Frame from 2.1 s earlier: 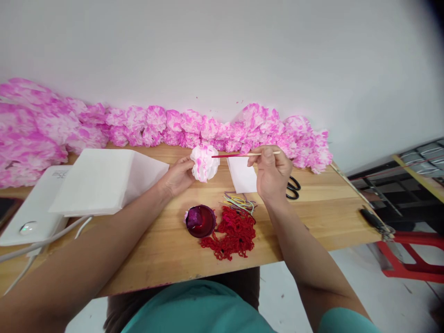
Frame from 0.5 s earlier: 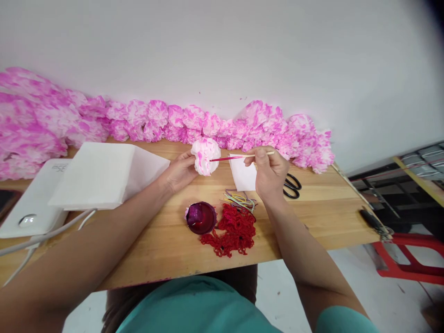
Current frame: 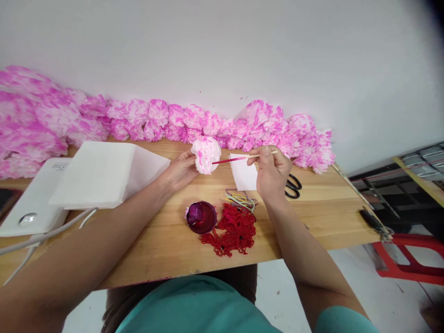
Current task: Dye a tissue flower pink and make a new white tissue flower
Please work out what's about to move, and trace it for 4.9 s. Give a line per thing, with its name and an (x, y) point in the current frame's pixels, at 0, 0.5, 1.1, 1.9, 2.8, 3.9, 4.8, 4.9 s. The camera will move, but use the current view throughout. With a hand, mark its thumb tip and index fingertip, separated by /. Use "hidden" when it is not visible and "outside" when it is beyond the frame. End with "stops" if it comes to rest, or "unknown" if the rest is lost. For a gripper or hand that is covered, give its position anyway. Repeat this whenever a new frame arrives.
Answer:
thin wooden stick with red-stained tip: (244, 158) (245, 159) (247, 162) (242, 162) (222, 203) (244, 161) (245, 157) (244, 157)
right hand: (263, 148)/(251, 155) (265, 149)/(251, 156) (268, 150)/(251, 160) (258, 154)/(243, 161) (220, 204)/(218, 211) (270, 145)/(251, 157) (276, 143)/(254, 154) (275, 143)/(253, 154)

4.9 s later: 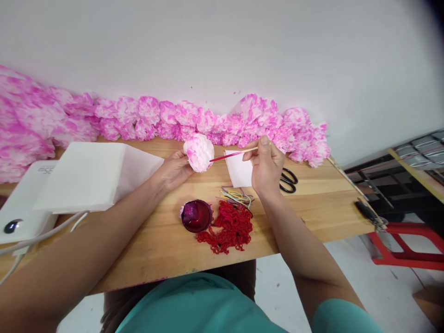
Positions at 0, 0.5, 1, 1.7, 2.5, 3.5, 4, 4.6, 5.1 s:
thin wooden stick with red-stained tip: (238, 153) (240, 150) (239, 149) (241, 144) (237, 144) (228, 196) (221, 188) (239, 157) (239, 140)
right hand: (268, 137)/(247, 149) (269, 135)/(250, 148) (267, 136)/(249, 147) (267, 136)/(250, 144) (259, 139)/(246, 142) (245, 178)/(229, 196) (231, 166)/(221, 182) (267, 135)/(250, 151) (268, 132)/(251, 139)

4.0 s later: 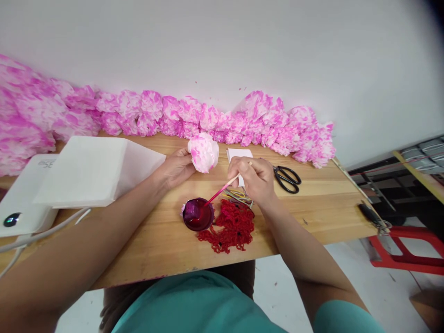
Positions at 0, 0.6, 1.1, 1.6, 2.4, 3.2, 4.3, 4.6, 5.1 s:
thin wooden stick with red-stained tip: (225, 187) (244, 156) (244, 138) (243, 138) (244, 141) (245, 145) (241, 151) (241, 153) (239, 154)
right hand: (236, 164)/(225, 180) (274, 133)/(255, 150) (275, 130)/(257, 136) (273, 131)/(256, 137) (273, 129)/(256, 140) (275, 128)/(257, 141) (266, 131)/(250, 146) (265, 131)/(251, 148) (262, 132)/(248, 147)

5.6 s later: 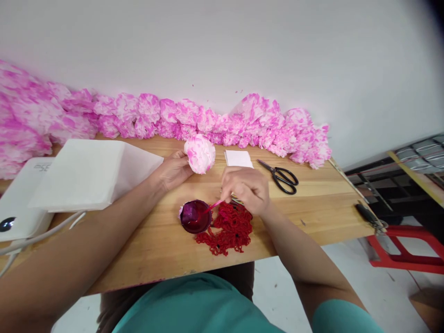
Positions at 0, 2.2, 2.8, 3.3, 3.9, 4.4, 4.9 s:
white and pink tissue flower: (200, 154) (200, 167) (201, 169) (200, 167) (199, 164) stops
thin wooden stick with red-stained tip: (221, 201) (240, 146) (235, 146) (240, 147) (238, 152) (239, 149) (241, 152)
left hand: (202, 156)/(200, 153) (202, 162)/(201, 159) (200, 167)/(203, 160) (201, 165)/(202, 161) stops
right hand: (232, 189)/(220, 204) (272, 129)/(256, 143) (264, 132)/(250, 142) (271, 129)/(256, 143) (270, 128)/(255, 146) (274, 127)/(255, 145) (274, 127)/(257, 147)

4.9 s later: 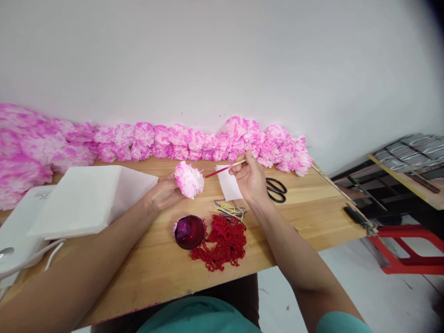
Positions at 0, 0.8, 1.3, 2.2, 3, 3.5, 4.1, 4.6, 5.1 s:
left hand: (190, 180)/(190, 178) (189, 178)/(191, 167) (188, 177)/(189, 167) (188, 176)/(190, 164) (189, 176)/(190, 164) (188, 177)/(189, 165) stops

